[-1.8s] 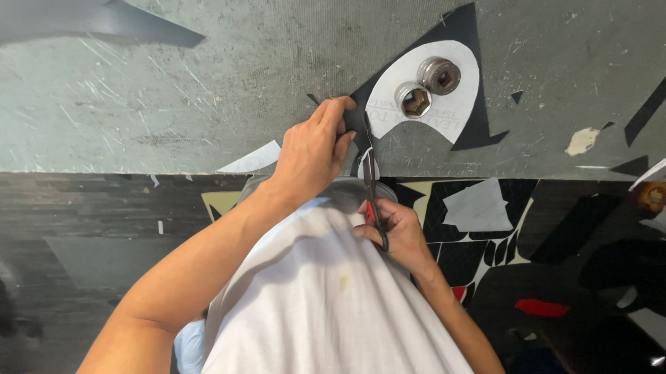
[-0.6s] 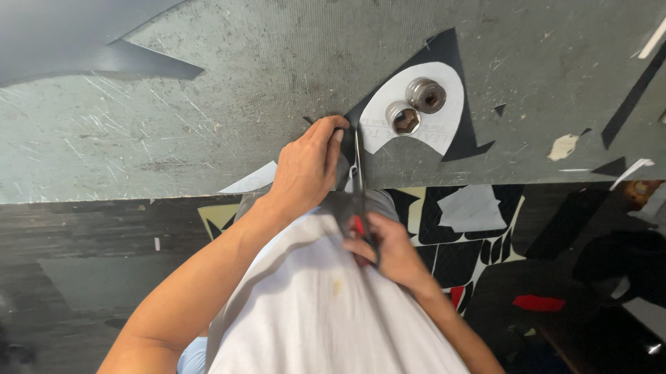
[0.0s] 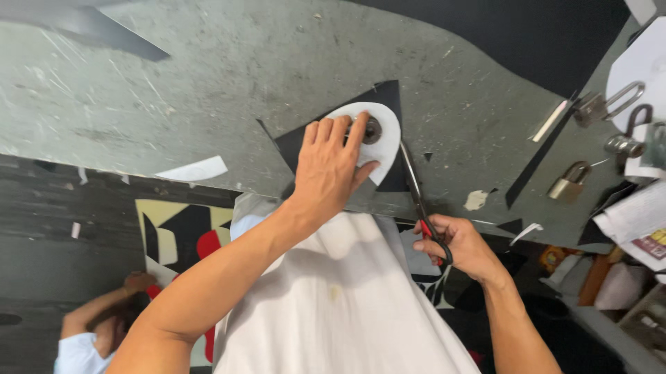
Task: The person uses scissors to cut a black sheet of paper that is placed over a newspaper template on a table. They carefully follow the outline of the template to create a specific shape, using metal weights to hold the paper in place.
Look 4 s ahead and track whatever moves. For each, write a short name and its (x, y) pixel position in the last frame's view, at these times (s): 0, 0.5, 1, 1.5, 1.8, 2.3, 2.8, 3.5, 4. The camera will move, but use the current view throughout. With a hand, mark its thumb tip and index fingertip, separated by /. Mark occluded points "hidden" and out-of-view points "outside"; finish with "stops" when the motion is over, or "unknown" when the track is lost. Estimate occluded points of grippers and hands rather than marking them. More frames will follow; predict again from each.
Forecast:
red and black scissors: (418, 203) (443, 161) (456, 139) (453, 146) (454, 146) (463, 131) (466, 99) (466, 71) (458, 52)
white crescent paper template: (364, 137) (367, 114) (370, 116) (365, 116) (364, 113) (362, 106) (352, 94) (353, 85) (348, 80)
angular black sheet offcut: (297, 140) (301, 127) (304, 112) stops
shiny silver hex socket: (347, 131) (361, 112) (359, 116) (358, 117) (357, 115) (357, 108) (350, 97) hidden hidden
dark metal socket: (369, 130) (388, 124) (388, 127) (387, 127) (386, 127) (387, 122) (382, 111) (378, 93) (378, 93)
left hand: (373, 165)/(363, 112) (370, 143)/(384, 102) (368, 145)/(374, 103) (369, 144)/(377, 98) (365, 145)/(376, 96) (367, 138)/(374, 93) (367, 128)/(369, 82) (361, 126)/(356, 80) (361, 120)/(353, 76)
right hand: (415, 246)/(417, 234) (443, 205)/(448, 188) (464, 184)/(468, 165) (457, 192)/(462, 174) (460, 193)/(461, 174) (473, 177)/(476, 158) (488, 139)/(489, 119) (487, 102)/(489, 83) (485, 83)/(499, 57)

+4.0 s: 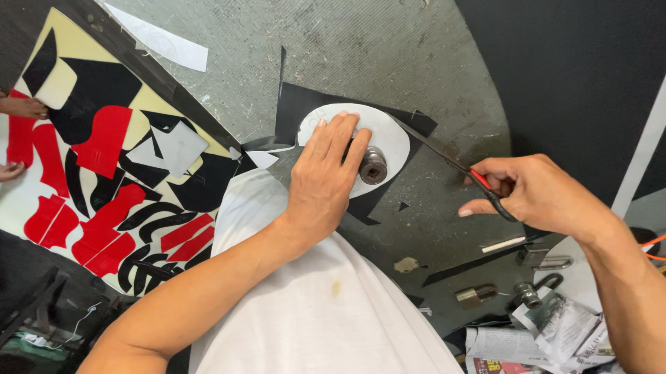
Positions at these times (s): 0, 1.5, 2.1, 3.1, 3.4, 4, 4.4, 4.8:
red and black scissors: (458, 166) (453, 112) (442, 95) (449, 82) (448, 71) (454, 82) (498, 212) (488, 198)
white crescent paper template: (359, 140) (361, 127) (359, 124) (361, 123) (362, 123) (353, 124) (342, 162) (342, 162)
angular black sheet offcut: (293, 105) (293, 105) (293, 105) (293, 105) (293, 105) (293, 105) (303, 76) (328, 45)
shiny silver hex socket: hidden (345, 143) (342, 139) (345, 141) (345, 141) (339, 146) (328, 180) (328, 180)
left hand: (341, 167)/(365, 129) (349, 160)/(360, 122) (352, 160)/(357, 123) (338, 162)/(361, 126) (340, 161)/(361, 127) (365, 175)/(353, 114) (317, 97)/(320, 76) (321, 34)/(322, 20)
right hand: (458, 214)/(480, 196) (484, 166)/(492, 133) (487, 146)/(488, 108) (505, 124)/(491, 85) (508, 109)/(495, 74) (476, 144)/(479, 94) (466, 253)/(476, 233) (447, 233)/(463, 213)

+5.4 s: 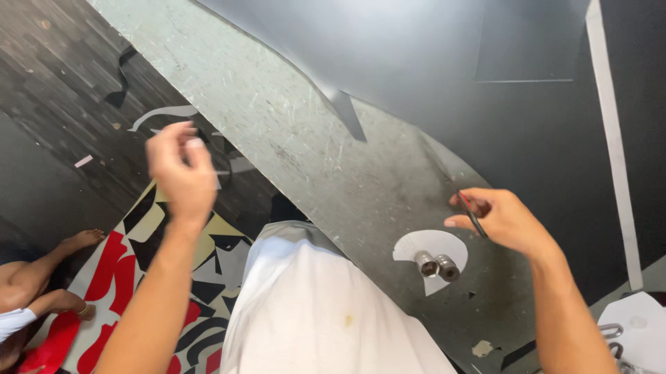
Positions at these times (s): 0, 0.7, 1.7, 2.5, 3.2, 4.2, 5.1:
red and black scissors: (463, 199) (408, 131) (387, 110) (427, 270) (482, 362) outside outside
white crescent paper template: (432, 251) (432, 251) (432, 251) (432, 251) (438, 260) (383, 187) (383, 187)
shiny silver hex socket: (427, 265) (427, 265) (427, 265) (427, 265) (499, 359) (473, 307) (473, 307)
dark metal socket: (446, 268) (446, 268) (446, 268) (446, 268) (492, 330) (475, 287) (475, 287)
small pointed black scrap: (350, 117) (350, 117) (365, 122) hidden hidden hidden hidden
long thin black strip: (518, 354) (518, 354) (518, 354) (518, 354) (518, 354) outside hidden
curved black sheet piece: hidden hidden hidden hidden hidden (633, 372) (583, 326)
left hand: (200, 144)/(194, 131) (361, 124)/(363, 127) (364, 125)/(365, 131) (420, 224)/(426, 218) (449, 305)/(477, 303) outside (450, 248)/(454, 225)
right hand: (449, 224)/(455, 208) (427, 177)/(422, 161) (402, 156)/(407, 135) (386, 272)/(392, 268) (439, 363)/(445, 360) outside (581, 333)/(593, 332)

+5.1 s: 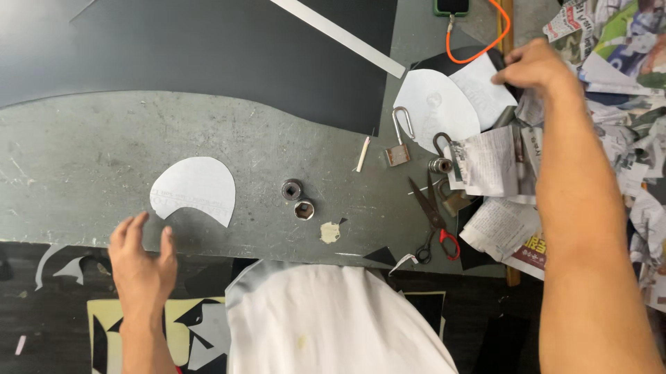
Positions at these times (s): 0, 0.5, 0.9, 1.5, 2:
white crescent paper template: (195, 189) (211, 186) (201, 191) (98, 191) (56, 204)
dark metal socket: (291, 190) (291, 190) (291, 190) (333, 200) (347, 187)
curved black sheet piece: (479, 78) (405, 108) (342, 134) (209, 189) (205, 187)
left hand: (170, 229)/(145, 212) (199, 197)/(163, 175) (173, 201)/(153, 194) (61, 209)/(39, 194) (253, 212)/(233, 173)

